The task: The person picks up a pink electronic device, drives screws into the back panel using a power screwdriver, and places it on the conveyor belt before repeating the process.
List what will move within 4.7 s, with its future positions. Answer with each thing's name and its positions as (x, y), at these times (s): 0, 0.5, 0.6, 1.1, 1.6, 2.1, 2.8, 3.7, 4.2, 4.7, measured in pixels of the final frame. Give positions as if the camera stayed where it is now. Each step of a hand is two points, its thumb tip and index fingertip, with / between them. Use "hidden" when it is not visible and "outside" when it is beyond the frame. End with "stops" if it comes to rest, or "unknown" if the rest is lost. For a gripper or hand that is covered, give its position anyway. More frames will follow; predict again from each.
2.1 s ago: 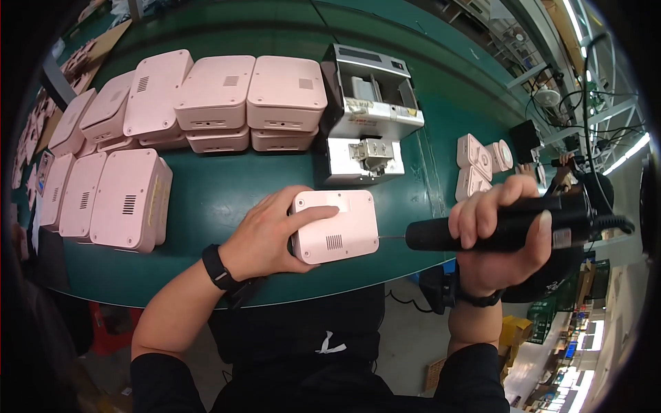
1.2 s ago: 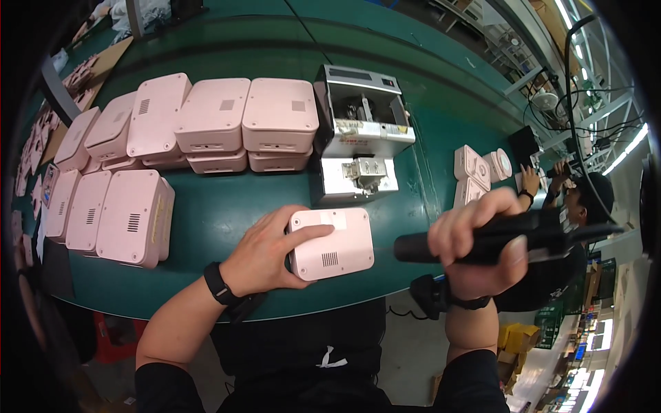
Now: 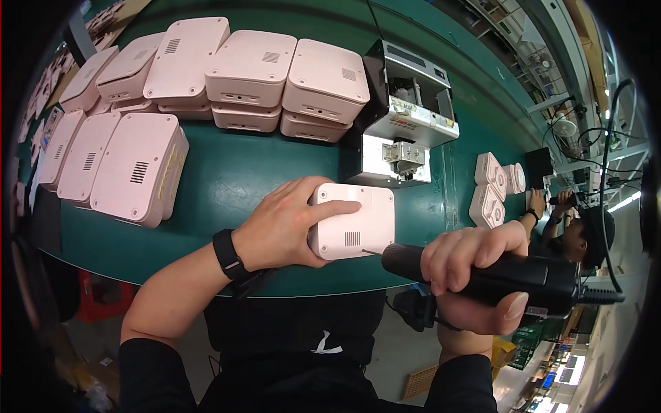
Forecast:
black power screwdriver: (485, 277) (486, 281) (501, 271) (508, 191) (450, 301) (420, 302) (470, 338) (466, 321) (471, 314) (544, 222)
pink electronic device: (351, 221) (351, 224) (350, 225) (351, 224) (361, 219) (365, 221) (362, 231) (458, 165) stops
pink electronic device: (137, 167) (137, 167) (137, 167) (137, 167) (137, 167) (137, 167) (137, 167) (137, 167) (276, 214) (355, 235)
left hand: (323, 255)/(355, 209) (322, 256)/(356, 211) (323, 257)/(356, 211) (324, 256)/(355, 209) (328, 253)/(357, 210) (328, 255)/(357, 211) (349, 268)/(364, 213) (262, 207)/(253, 146) (264, 259)/(290, 232) (317, 278)/(353, 218)
right hand: (532, 303)/(488, 249) (532, 311)/(488, 255) (551, 300)/(504, 246) (559, 167)/(518, 154) (508, 388)/(476, 264) (465, 401)/(442, 272) (453, 357)/(465, 318) (483, 339)/(475, 309) (478, 326)/(472, 292) (569, 209)/(547, 187)

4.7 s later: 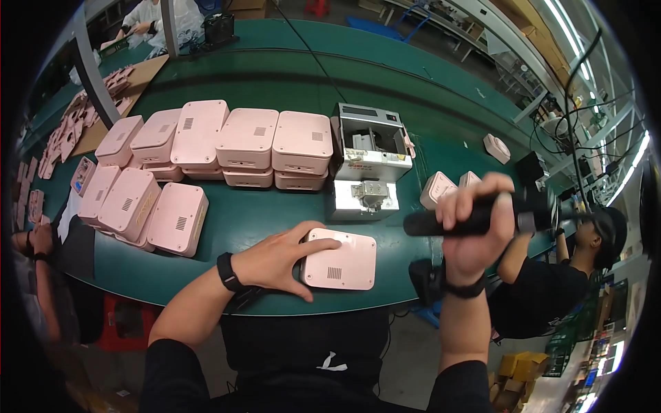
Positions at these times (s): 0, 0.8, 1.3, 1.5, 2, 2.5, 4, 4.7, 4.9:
black power screwdriver: (483, 216) (452, 205) (444, 207) (443, 203) (461, 178) (438, 187) (425, 190) (364, 200) (368, 204)
left hand: (312, 297)/(336, 245) (318, 290)/(336, 242) (320, 291)/(337, 246) (318, 287)/(337, 244) (318, 286)/(339, 244) (319, 286)/(338, 243) (324, 290)/(346, 242) stops
right hand: (504, 197)/(483, 185) (456, 184)/(440, 182) (452, 191)/(433, 188) (453, 191)/(432, 189) (482, 151)/(455, 150) (462, 160)/(430, 160) (455, 157)/(416, 157) (381, 189)/(365, 172) (390, 189)/(364, 178)

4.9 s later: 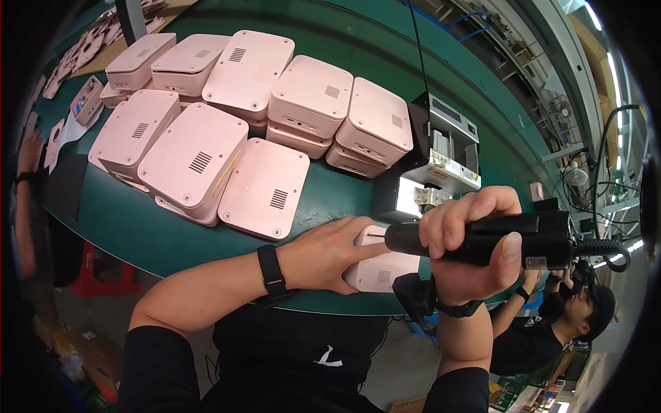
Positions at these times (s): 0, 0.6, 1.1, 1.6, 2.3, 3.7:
black power screwdriver: (480, 240) (524, 206) (499, 319) (464, 322) (529, 212) (534, 247)
right hand: (518, 238)/(476, 206) (556, 186)/(531, 176) (549, 346)/(508, 293) (464, 367)/(459, 292) (559, 195)/(538, 181) (572, 244)/(544, 218)

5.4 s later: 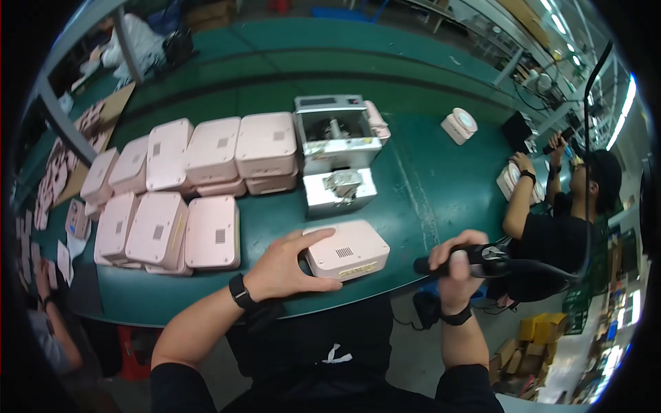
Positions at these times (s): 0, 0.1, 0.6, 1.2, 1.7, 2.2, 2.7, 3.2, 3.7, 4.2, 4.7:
black power screwdriver: (465, 263) (472, 280) (488, 317) (398, 239) (243, 295) (212, 280) (238, 274) (224, 273) (224, 269) (232, 267) (247, 270)
pink electronic device: (345, 251) (364, 249) (471, 161) stops
pink electronic device: (376, 121) (376, 121) (376, 121) (376, 121) (365, 121) (365, 122) (365, 134) (397, 206) (397, 206) (397, 206) (398, 158)
left hand: (332, 281)/(335, 234) (356, 263)/(351, 239) (426, 240)/(419, 241) (343, 314)/(318, 283) (282, 324)/(269, 310) (251, 312)/(238, 295) (266, 309)/(253, 291) (245, 307)/(233, 294) (248, 301)/(239, 293) (252, 299)/(244, 291) (260, 302)/(254, 291)
right hand: (471, 258)/(466, 243) (470, 279)/(471, 262) (489, 320)/(488, 300) (403, 220)/(394, 207) (362, 135)/(374, 112) (374, 166)/(392, 142) (372, 166)/(375, 137) (412, 255)/(429, 226) (406, 262)/(424, 233) (395, 251)/(431, 213) (390, 187)/(424, 152)

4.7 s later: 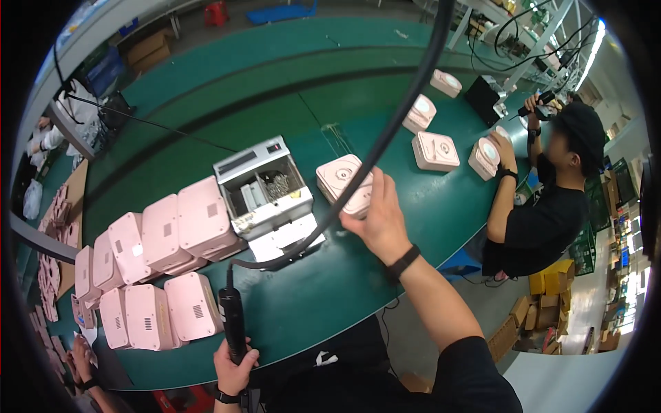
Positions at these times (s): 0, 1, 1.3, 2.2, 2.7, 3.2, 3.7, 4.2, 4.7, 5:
black power screwdriver: (234, 325) (374, 314) (390, 273) (315, 221) (326, 271) (325, 269) (319, 234) (308, 259) (308, 261) (331, 252)
pink electronic device: (193, 306) (193, 306) (197, 313) (280, 310) (279, 310) (280, 308) (291, 300) (291, 299) (296, 298) (299, 297)
pink electronic device: (347, 185) (299, 162) (299, 162) (299, 162) hidden hidden hidden hidden hidden hidden
left hand: (254, 351)/(246, 342) (302, 341)/(272, 307) (237, 333)/(208, 302) (288, 335)/(265, 296) (286, 333)/(264, 295) (288, 334)/(266, 295) (298, 324)/(279, 285) (300, 321)/(280, 283) unknown
right hand: (347, 215)/(375, 169) (375, 316)/(371, 281) (380, 272)/(389, 244) (292, 204)/(296, 189) (309, 263)/(314, 240) (304, 267)/(310, 243) (306, 219)/(304, 198) (298, 247)/(297, 226) (296, 253)/(298, 232) (319, 235)/(316, 211)

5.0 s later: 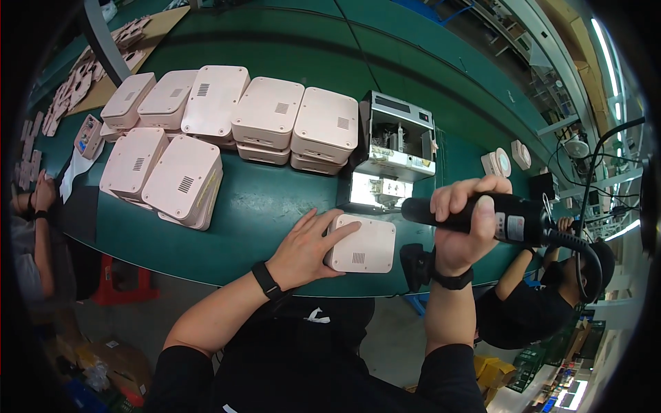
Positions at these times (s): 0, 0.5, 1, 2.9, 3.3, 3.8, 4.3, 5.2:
black power screwdriver: (475, 216) (447, 230) (426, 226) (449, 266) (454, 256) (460, 224) (426, 280) (444, 270)
pink electronic device: (360, 244) (365, 245) (366, 245) hidden (342, 235) stops
left hand: (341, 270)/(358, 225) (349, 272)/(367, 231) (350, 272)/(363, 240) unknown
right hand: (481, 200)/(478, 184) (449, 226)/(447, 200) (418, 221)/(422, 198) (440, 269)/(443, 244) (451, 255)/(451, 232) (471, 214)/(465, 195) (416, 292)/(426, 255) (436, 281)/(436, 246)

